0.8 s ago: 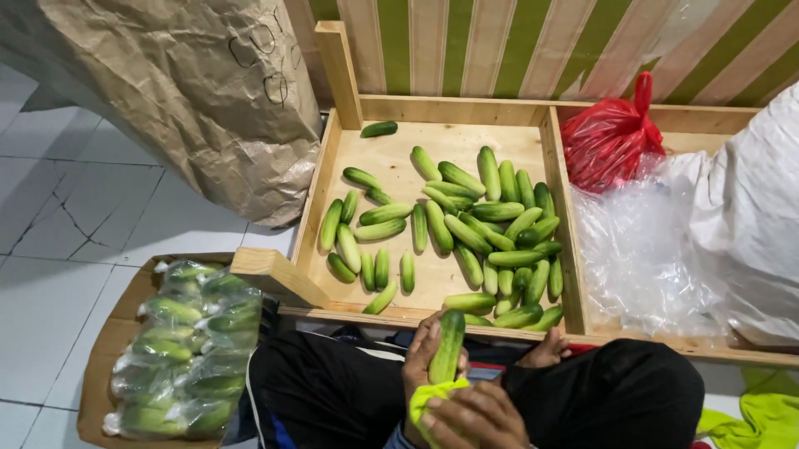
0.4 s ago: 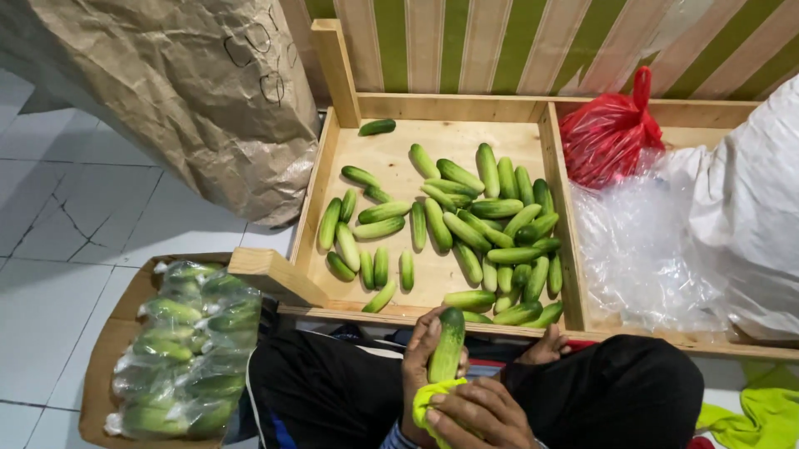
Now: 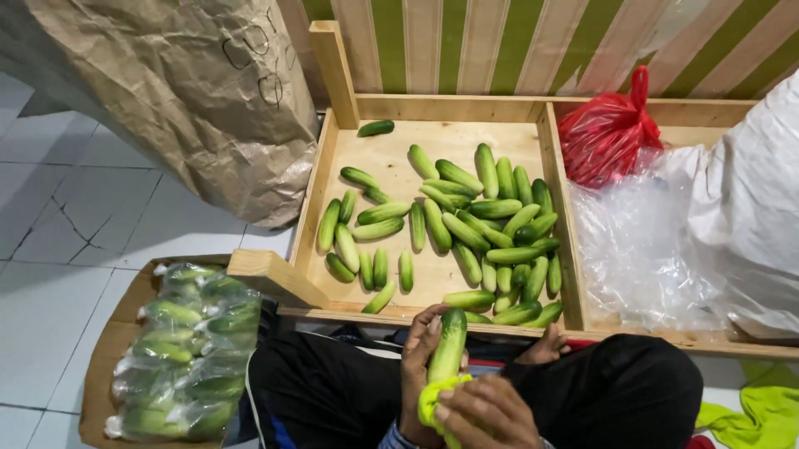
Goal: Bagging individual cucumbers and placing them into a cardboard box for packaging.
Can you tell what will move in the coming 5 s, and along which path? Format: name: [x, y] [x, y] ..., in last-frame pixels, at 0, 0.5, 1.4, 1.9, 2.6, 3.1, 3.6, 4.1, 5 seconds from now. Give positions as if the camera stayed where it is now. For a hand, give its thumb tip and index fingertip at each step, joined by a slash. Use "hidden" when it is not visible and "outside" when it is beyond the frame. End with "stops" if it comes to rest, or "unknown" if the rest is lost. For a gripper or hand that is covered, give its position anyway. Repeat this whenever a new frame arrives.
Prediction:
green cucumber: [448, 347] [455, 348] [447, 349] [439, 348] [439, 342] [508, 300] [577, 279] [582, 266] [530, 268]
neon yellow wiping cloth: [437, 402] [453, 394] [436, 402] [483, 323] [459, 363] [468, 367] stops
small clear plastic bag: hidden hidden hidden hidden hidden hidden hidden [611, 268] [566, 287]
left hand: [435, 323]/[446, 312] [441, 321]/[458, 310] [437, 325]/[449, 316] [425, 321]/[443, 312] [424, 317]/[444, 311] [503, 279]/[505, 273] [585, 260]/[584, 266] [599, 247]/[590, 256] [554, 275]/[545, 267]
right hand: [439, 427]/[439, 408] [454, 436]/[464, 385] [441, 422]/[441, 405] [483, 320]/[494, 305] [461, 355]/[462, 341] [591, 270]/[593, 269] [609, 266]/[627, 263] [612, 257]/[617, 256] [590, 270]/[582, 266]

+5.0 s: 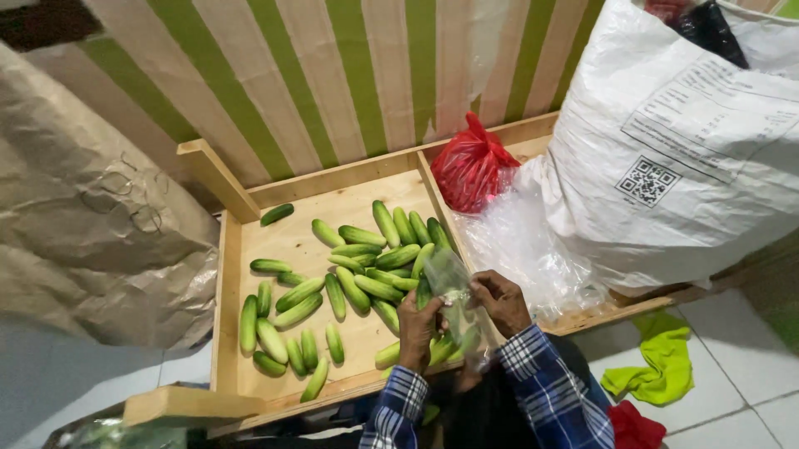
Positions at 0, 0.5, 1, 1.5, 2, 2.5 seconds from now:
green cucumber: [426, 299] [372, 339] [337, 356] [332, 361] [375, 354] [399, 336]
small clear plastic bag: [459, 306] [417, 350] [388, 354] [357, 346] [372, 334] [363, 355]
left hand: [446, 299]/[439, 294] [388, 336]/[386, 317] [350, 340]/[362, 323] [345, 362]/[346, 335] [396, 367]/[356, 324] [356, 344]/[347, 336]
right hand: [473, 285]/[466, 283] [428, 299]/[421, 293] [402, 315]/[397, 312] [350, 364]/[343, 345] [380, 338]/[379, 332] [372, 348]/[366, 319]

